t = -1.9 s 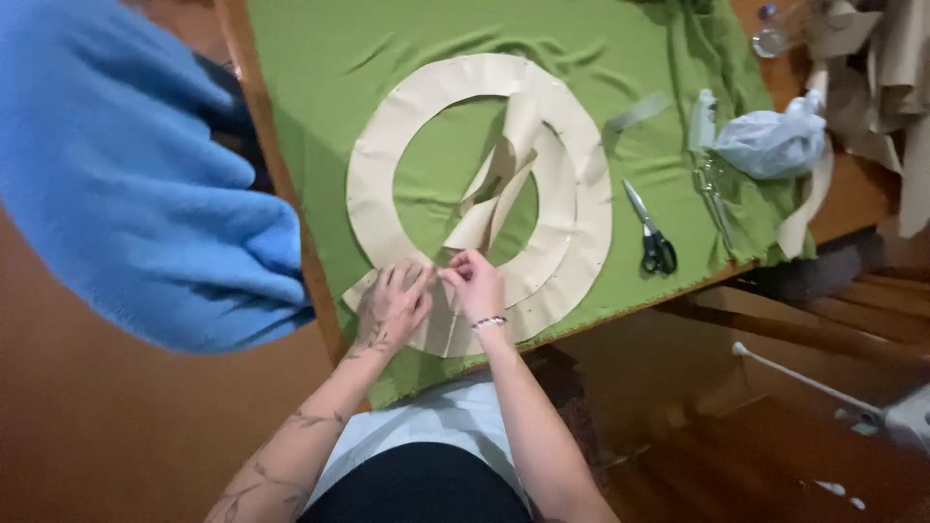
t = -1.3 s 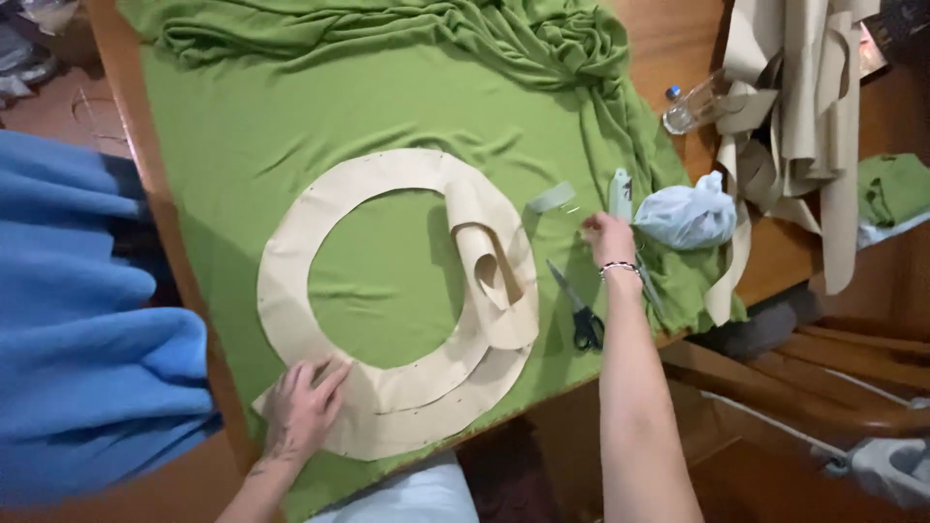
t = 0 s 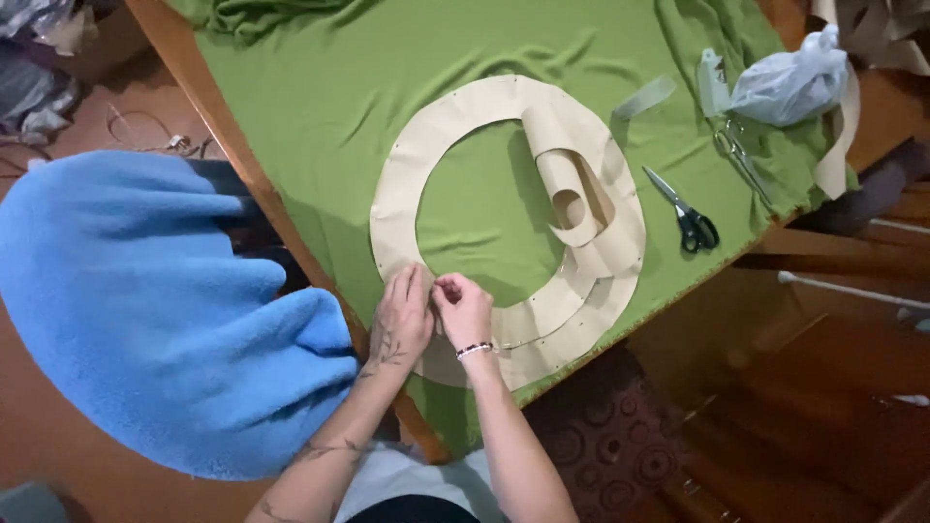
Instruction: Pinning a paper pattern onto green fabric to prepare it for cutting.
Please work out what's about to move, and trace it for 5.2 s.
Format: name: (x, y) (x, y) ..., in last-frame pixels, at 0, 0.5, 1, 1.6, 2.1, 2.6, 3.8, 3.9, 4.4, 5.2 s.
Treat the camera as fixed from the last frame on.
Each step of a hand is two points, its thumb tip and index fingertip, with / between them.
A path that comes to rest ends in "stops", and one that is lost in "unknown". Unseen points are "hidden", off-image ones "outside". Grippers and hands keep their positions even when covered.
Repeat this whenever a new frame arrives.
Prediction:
sewing pin: hidden hidden hidden hidden hidden hidden hidden (671, 121) (628, 240) (629, 250)
left hand: (423, 308)/(421, 269) (419, 298)/(417, 265) (413, 291)/(420, 268) (422, 300)/(421, 272) (415, 299)/(418, 262) (431, 287)/(426, 250) (416, 298)/(410, 270) (419, 306)/(412, 283) (463, 353)/(463, 338) (621, 319)/(619, 314)
right hand: (434, 289)/(434, 285) (433, 282)/(431, 281) (431, 277)/(430, 275) (436, 296)/(439, 291) (457, 289)/(469, 288) (441, 294)/(461, 282) (661, 128)/(675, 115) (665, 124)/(676, 112) (629, 245)/(643, 237) (631, 246)/(633, 247)

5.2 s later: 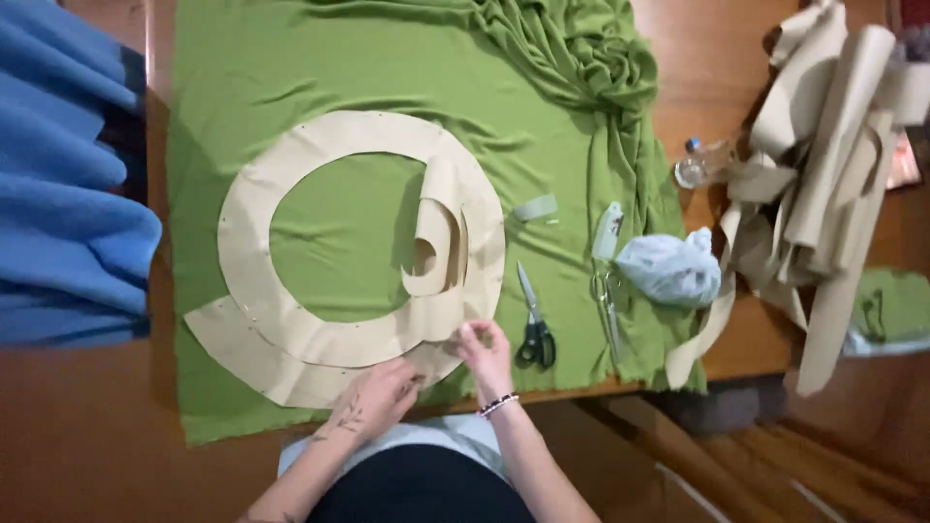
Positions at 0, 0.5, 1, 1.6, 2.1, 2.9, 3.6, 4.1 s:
beige spiral paper pattern: (433, 240) (375, 244) (366, 245) (371, 237) (366, 236) (364, 239) stops
sewing pin: (461, 330) (470, 313) (479, 296) (447, 263) (451, 240) (452, 247) (482, 246) (464, 257)
left hand: (416, 388)/(420, 383) (372, 354)/(363, 335) (442, 305)/(451, 296) (456, 337)/(465, 292) (457, 352)/(464, 293) (452, 355)/(460, 292) (442, 299)/(462, 241) (437, 290)/(459, 242)
right hand: (463, 327)/(467, 329) (378, 334)/(380, 327) (486, 301)/(484, 298) (455, 270)/(454, 267) (460, 242)/(461, 239) (456, 254)/(456, 253) (483, 249)/(488, 244) (465, 262)/(467, 259)

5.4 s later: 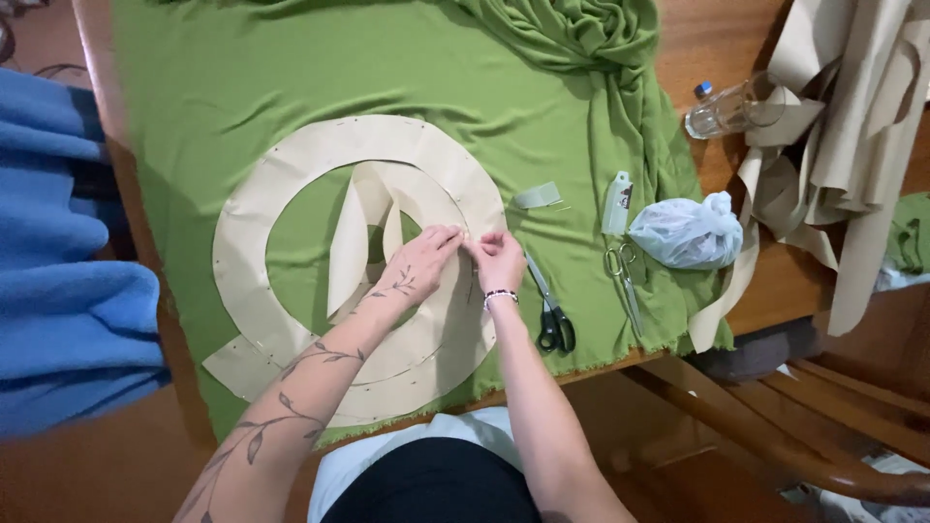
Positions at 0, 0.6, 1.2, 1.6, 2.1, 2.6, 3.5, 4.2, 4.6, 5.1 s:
sewing pin: hidden hidden (565, 207) (565, 216) (568, 224) (448, 203) (444, 198) hidden hidden hidden
sewing pin: hidden hidden hidden hidden hidden hidden hidden hidden (552, 205) (574, 198)
left hand: (433, 260)/(459, 240) (445, 266)/(455, 244) (450, 268)/(445, 220) (449, 269)/(445, 221) (450, 269)/(443, 215) (434, 271)/(436, 203) (434, 266)/(428, 198) (455, 251)/(437, 199) (433, 248)/(422, 212) (447, 223)/(438, 203)
right hand: (465, 243)/(479, 241) (569, 212)/(566, 196) (567, 216)/(572, 210) (564, 224)/(570, 216) (562, 228)/(566, 220) (452, 205)/(452, 203) (447, 204)/(445, 200) (551, 233)/(557, 227) (557, 211)/(556, 195) (576, 199)/(582, 191)

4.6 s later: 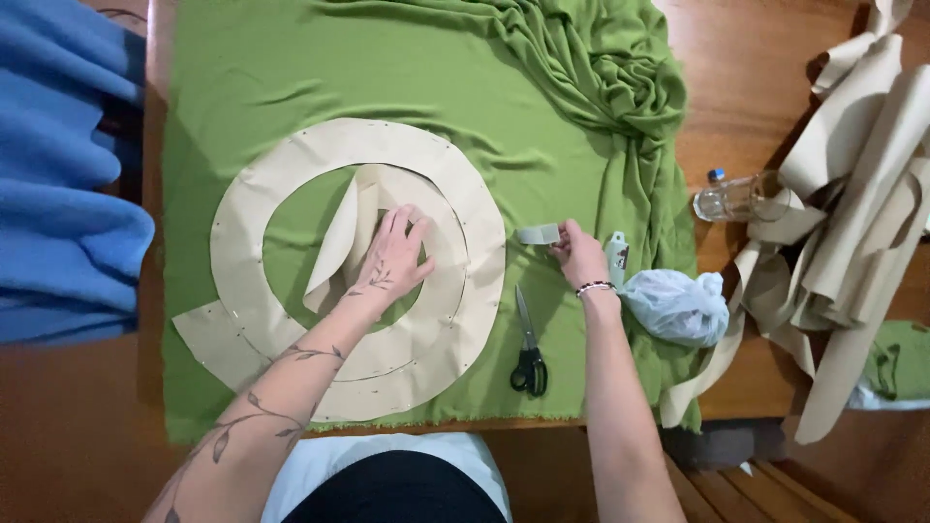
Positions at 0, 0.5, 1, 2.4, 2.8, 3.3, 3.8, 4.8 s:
beige spiral paper pattern: (346, 244) (353, 249) (357, 248) (359, 254) (359, 254) (359, 254) (377, 261) (376, 261)
sewing pin: (552, 247) (574, 244) (504, 312) hidden hidden hidden (422, 177) (446, 199)
left hand: (428, 259)/(426, 222) (448, 238)/(443, 218) (450, 216)/(444, 213) (318, 377)/(272, 337) (309, 394)/(274, 349) (430, 302)/(445, 266) (401, 189)/(409, 181) (408, 197)/(416, 176)
right hand: (555, 253)/(558, 237) (576, 246)/(583, 239) (505, 319)/(508, 309) (462, 321)/(463, 316) (450, 354)/(451, 355) (458, 238)/(456, 233) (441, 167)/(444, 166) (456, 197)/(458, 196)

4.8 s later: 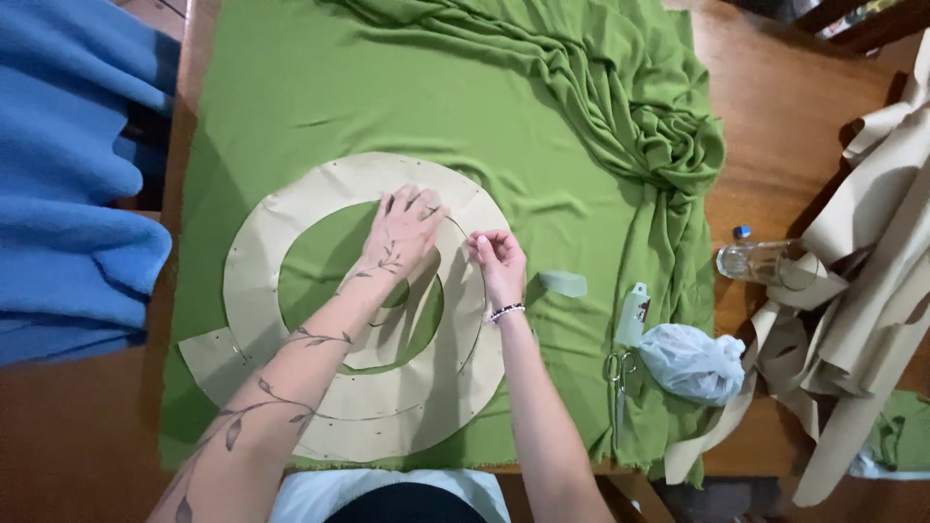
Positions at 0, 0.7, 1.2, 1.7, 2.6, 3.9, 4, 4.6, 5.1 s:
small translucent pin container: (562, 283) (562, 283) (562, 283) (562, 283) (562, 283) (562, 283) (564, 281) (559, 290) (548, 262)
sewing pin: (471, 238) (453, 218) (447, 215) (460, 214) (457, 221) hidden hidden hidden hidden
left hand: (433, 234)/(443, 213) (441, 239)/(457, 203) (438, 242)/(438, 198) (442, 240)/(442, 220) (441, 234)/(443, 218) (461, 246)/(464, 224) (524, 279)/(533, 236) (566, 293)/(568, 292) (539, 273)/(562, 250)
right hand: (481, 238)/(483, 236) (459, 226)/(462, 216) (459, 219)/(457, 213) (467, 221)/(467, 216) (463, 227)/(461, 223) (551, 295)/(591, 271) (561, 288)/(579, 271) (562, 291)/(568, 280) (586, 286)/(593, 277)

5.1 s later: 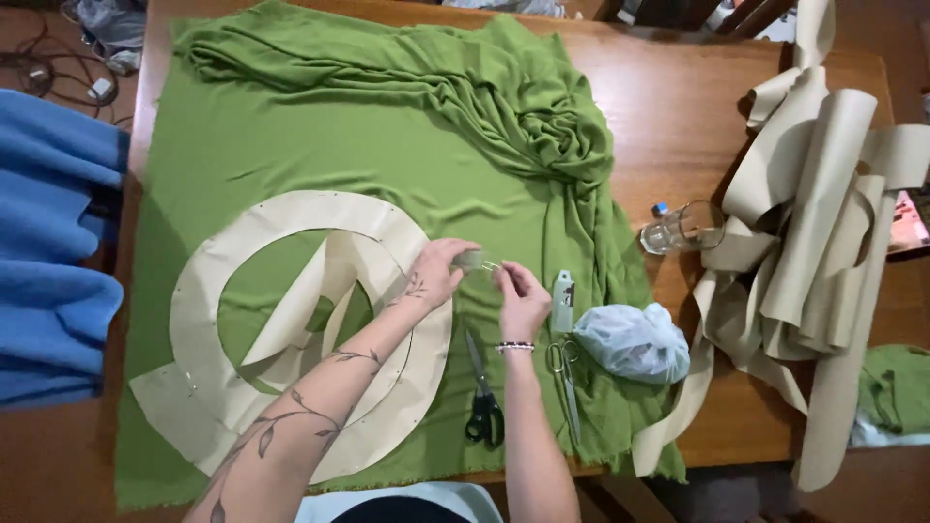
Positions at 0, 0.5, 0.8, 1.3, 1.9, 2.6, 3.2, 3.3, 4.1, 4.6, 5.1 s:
small translucent pin container: (468, 260) (479, 232) stops
sewing pin: (491, 266) (499, 287) (499, 286) (394, 235) (348, 229) (347, 226) (337, 227) (341, 229) hidden hidden hidden
left hand: (463, 273)/(477, 247) (484, 247)/(489, 216) (436, 271)/(433, 247) (321, 246)/(323, 232) (312, 247)/(323, 232) (306, 252)/(319, 230) (303, 249)/(316, 228) (302, 248)/(316, 228) (301, 255)/(317, 232) (294, 258)/(297, 235) (292, 255)/(296, 236)
right hand: (498, 273)/(503, 263) (507, 294)/(509, 283) (509, 295)/(513, 292) (401, 239)/(393, 235) (357, 219)/(359, 216) (353, 232)/(352, 226) (343, 230)/(343, 225) (346, 229)/(345, 225) (394, 255)/(396, 247) (502, 298)/(507, 286) (505, 303)/(512, 294)

